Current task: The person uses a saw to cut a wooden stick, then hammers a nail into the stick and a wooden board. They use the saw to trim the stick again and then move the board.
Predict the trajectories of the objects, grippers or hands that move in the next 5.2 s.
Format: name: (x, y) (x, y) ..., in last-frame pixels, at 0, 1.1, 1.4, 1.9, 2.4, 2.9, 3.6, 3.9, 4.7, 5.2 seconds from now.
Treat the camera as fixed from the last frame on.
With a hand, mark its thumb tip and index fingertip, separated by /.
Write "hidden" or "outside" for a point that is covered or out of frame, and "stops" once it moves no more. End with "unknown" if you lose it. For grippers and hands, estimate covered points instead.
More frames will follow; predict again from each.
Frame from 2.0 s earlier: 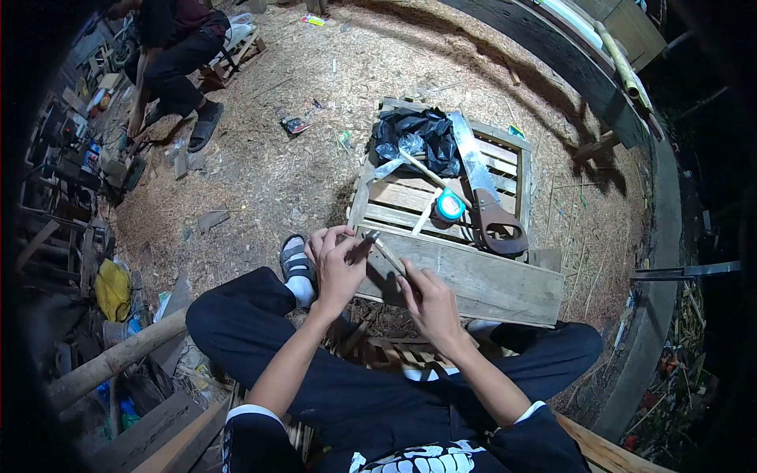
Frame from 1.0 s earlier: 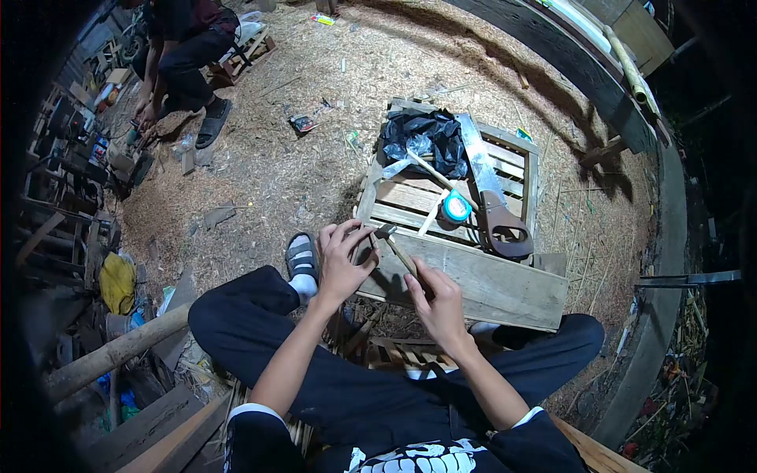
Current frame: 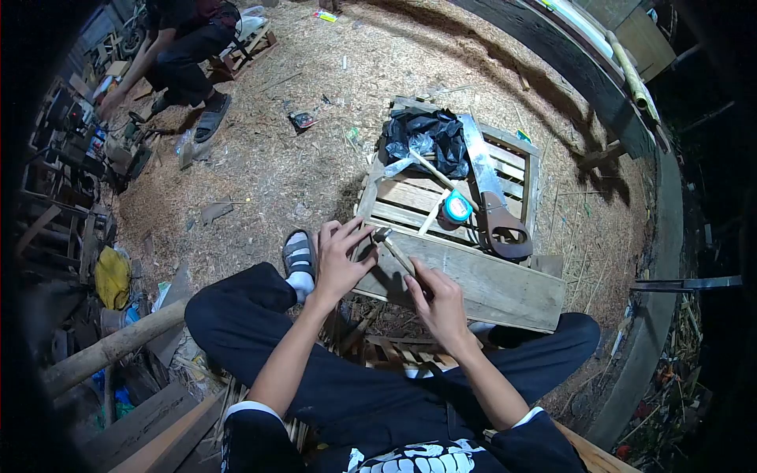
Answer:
right hand: (409, 277)/(411, 255) (408, 277)/(409, 255) (406, 278)/(408, 255) (405, 281)/(407, 256) (406, 281)/(408, 255) (407, 281)/(409, 257) (407, 282)/(408, 256) (406, 282)/(411, 257) (404, 274)/(403, 268) (404, 274)/(405, 264)

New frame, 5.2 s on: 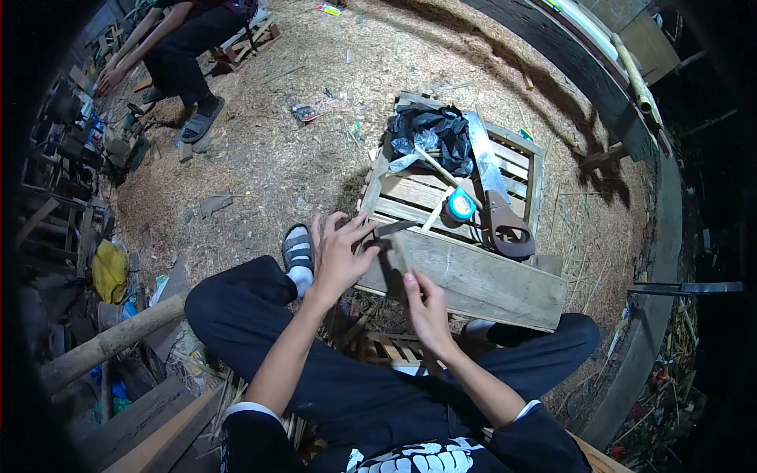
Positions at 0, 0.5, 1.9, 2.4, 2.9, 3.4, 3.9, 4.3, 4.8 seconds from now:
small hammer with wooden handle: (400, 251) (397, 252) (410, 251) (416, 248) (410, 249) (415, 245) (447, 253) (440, 258) (416, 270)
short thin wooden stick: (375, 236) (375, 237) (376, 236) (376, 235) (376, 236) (376, 235) (389, 251) (387, 258) hidden
left hand: (378, 246)/(374, 222) (379, 246)/(376, 222) (381, 243)/(375, 221) (376, 244)/(375, 220) (381, 243)/(376, 221) (380, 244)/(375, 220) (388, 255)/(388, 245) (389, 258)/(389, 252) (385, 262)/(387, 254)
right hand: (408, 271)/(408, 261) (405, 274)/(409, 263) (412, 277)/(416, 251) (420, 274)/(427, 248) (411, 277)/(415, 250) (416, 272)/(422, 251) (450, 278)/(455, 263) (447, 282)/(452, 261) (427, 295)/(430, 272)

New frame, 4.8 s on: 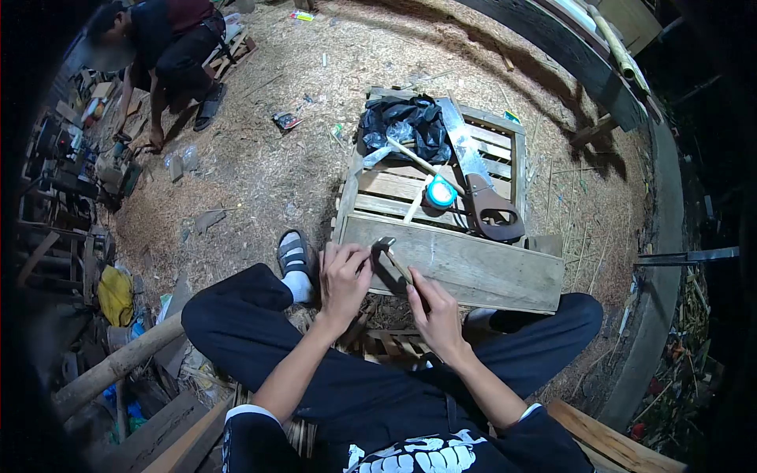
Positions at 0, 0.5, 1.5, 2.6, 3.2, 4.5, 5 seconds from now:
small hammer with wooden handle: (397, 263) (398, 263) (396, 262) (412, 247) (405, 249) (399, 259) (394, 260)
right hand: (410, 287)/(412, 263) (410, 290)/(410, 264) (409, 287)/(411, 261) (422, 272)/(425, 249) (415, 275)/(418, 254) (411, 286)/(412, 260) (406, 286)/(408, 261)

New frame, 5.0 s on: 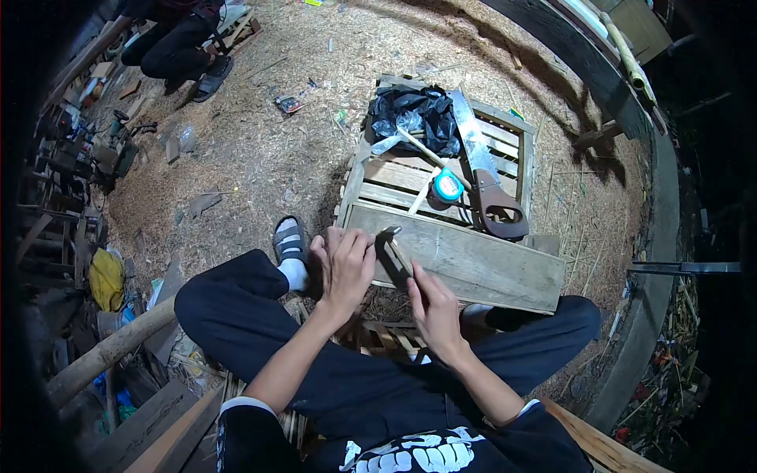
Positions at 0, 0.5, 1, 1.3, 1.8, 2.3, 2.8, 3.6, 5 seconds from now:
small hammer with wooden handle: (400, 253) (404, 248) (412, 246) (409, 246) (414, 243) (413, 244) (413, 244) (425, 235) (417, 231)
short thin wooden stick: (371, 241) (370, 241) (371, 242) (372, 242) (371, 241) (371, 241) (370, 241) (371, 238) (359, 217)
left hand: (371, 246)/(370, 239) (371, 244)/(370, 239) (370, 246)/(369, 238) (370, 245)/(369, 238) (369, 244)/(369, 238) (369, 245)/(369, 239) (369, 245)/(368, 240) (366, 244)/(368, 235) (361, 223)/(359, 214)
right hand: (411, 279)/(414, 254) (417, 276)/(422, 253) (418, 274)/(422, 254) (419, 274)/(421, 255) (421, 270)/(424, 250) (418, 272)/(420, 251) (419, 272)/(422, 254) (434, 259)/(440, 240) (424, 254)/(430, 236)

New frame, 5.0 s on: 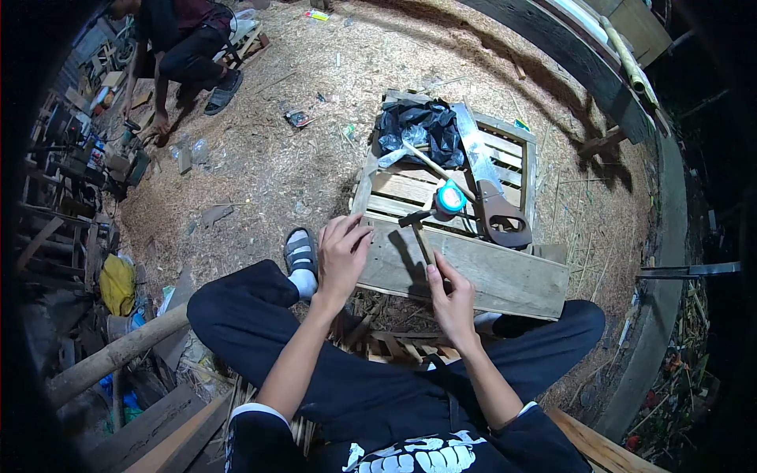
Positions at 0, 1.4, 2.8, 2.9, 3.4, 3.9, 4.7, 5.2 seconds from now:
small hammer with wooden handle: (422, 241) (406, 244) (395, 239) (393, 243) (395, 239) (396, 238) (394, 239) (387, 239)
right hand: (429, 263)/(435, 246) (416, 268)/(420, 250) (405, 271)/(408, 244) (404, 270)/(405, 243) (402, 274)/(405, 242) (407, 270)/(410, 239) (404, 271)/(406, 240) (405, 271)/(403, 242)

